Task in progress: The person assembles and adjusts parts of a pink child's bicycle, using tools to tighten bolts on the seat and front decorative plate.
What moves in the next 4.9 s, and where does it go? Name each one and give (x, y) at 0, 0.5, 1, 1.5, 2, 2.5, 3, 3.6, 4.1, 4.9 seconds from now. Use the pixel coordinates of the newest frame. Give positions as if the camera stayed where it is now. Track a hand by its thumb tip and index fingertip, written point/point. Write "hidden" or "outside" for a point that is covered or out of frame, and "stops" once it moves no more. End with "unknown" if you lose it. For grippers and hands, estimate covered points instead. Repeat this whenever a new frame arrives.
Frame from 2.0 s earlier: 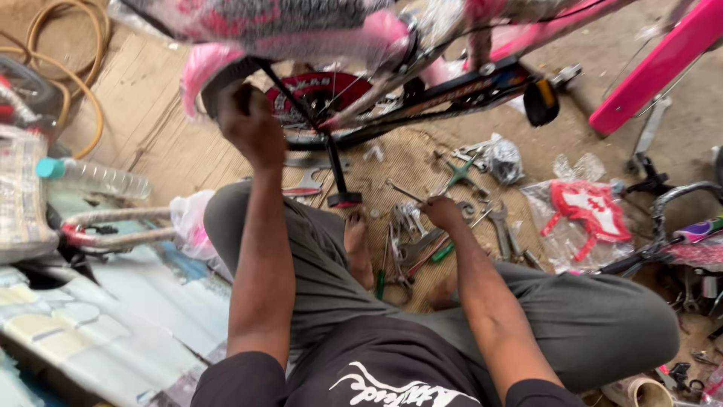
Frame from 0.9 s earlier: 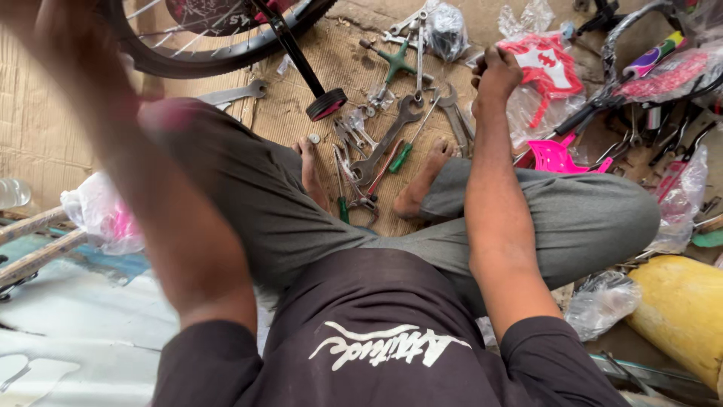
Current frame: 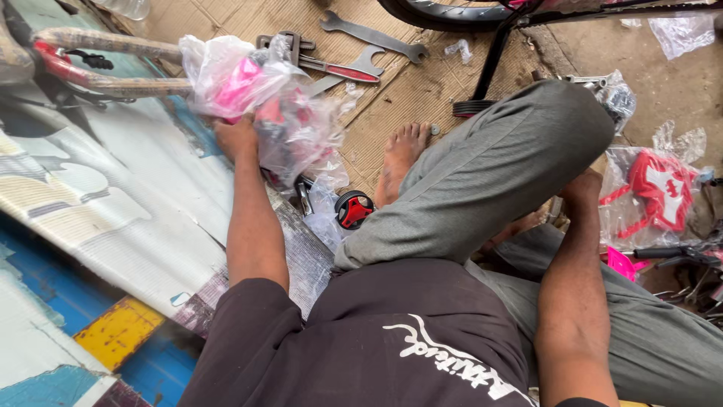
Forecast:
pink and white bat-shaped plastic plate: (621, 263) (621, 263) (625, 284) (617, 284) outside (562, 109) (588, 81) (587, 92) (592, 82) (601, 71)
left hand: (248, 115)/(216, 117) (256, 134)/(219, 123) (276, 85)/(244, 63) unknown
right hand: (557, 164)/(560, 163) outside (606, 287)/(617, 289) (592, 278)/(595, 285) (713, 232)/(707, 222) (677, 36)/(694, 16) outside outside unknown

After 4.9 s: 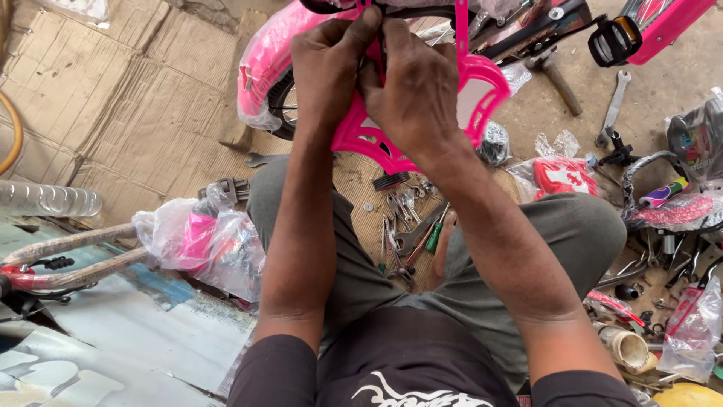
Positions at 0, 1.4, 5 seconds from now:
pink and white bat-shaped plastic plate: (435, 113) (420, 115) (439, 66)
left hand: (367, 18)/(371, 32) (358, 82)/(359, 47) (475, 85)/(471, 75)
right hand: (367, 60)/(383, 36) (457, 36)/(458, 39) unknown

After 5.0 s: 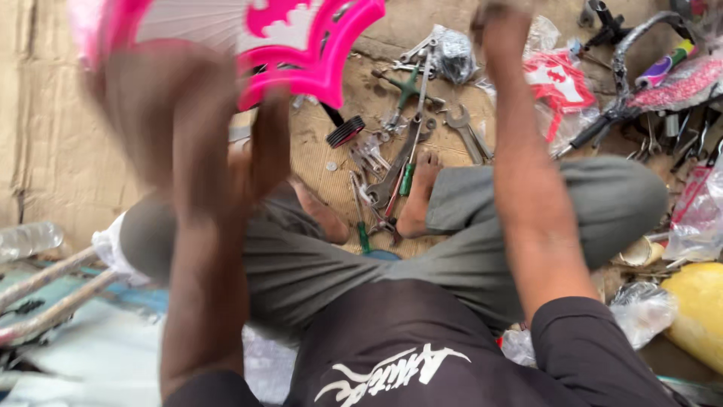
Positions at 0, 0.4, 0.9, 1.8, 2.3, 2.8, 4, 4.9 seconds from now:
pink and white bat-shaped plastic plate: (243, 28) (243, 28) (243, 28) (243, 28) (243, 28) (198, 91) (255, 74) (237, 65)
left hand: (271, 71)/(252, 64) (400, 141)/(371, 152) (393, 151)/(382, 141) (381, 147)/(374, 140) (346, 114)/(362, 133) (128, 95)/(150, 88) outside (131, 1)/(155, 5)

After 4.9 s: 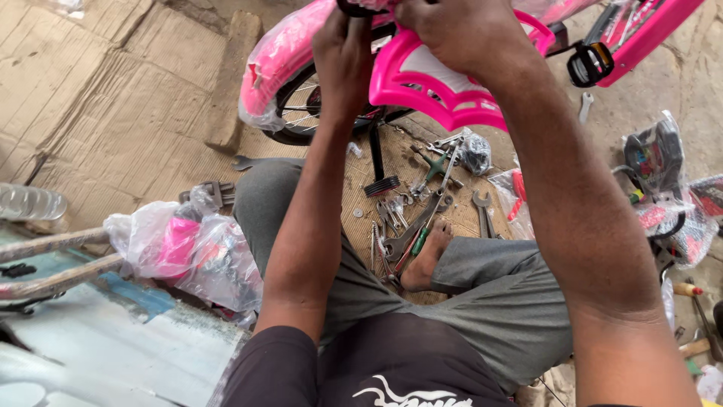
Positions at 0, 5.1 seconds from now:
pink and white bat-shaped plastic plate: (446, 77) (420, 88)
left hand: (367, 11)/(374, 21) (382, 33)/(393, 27)

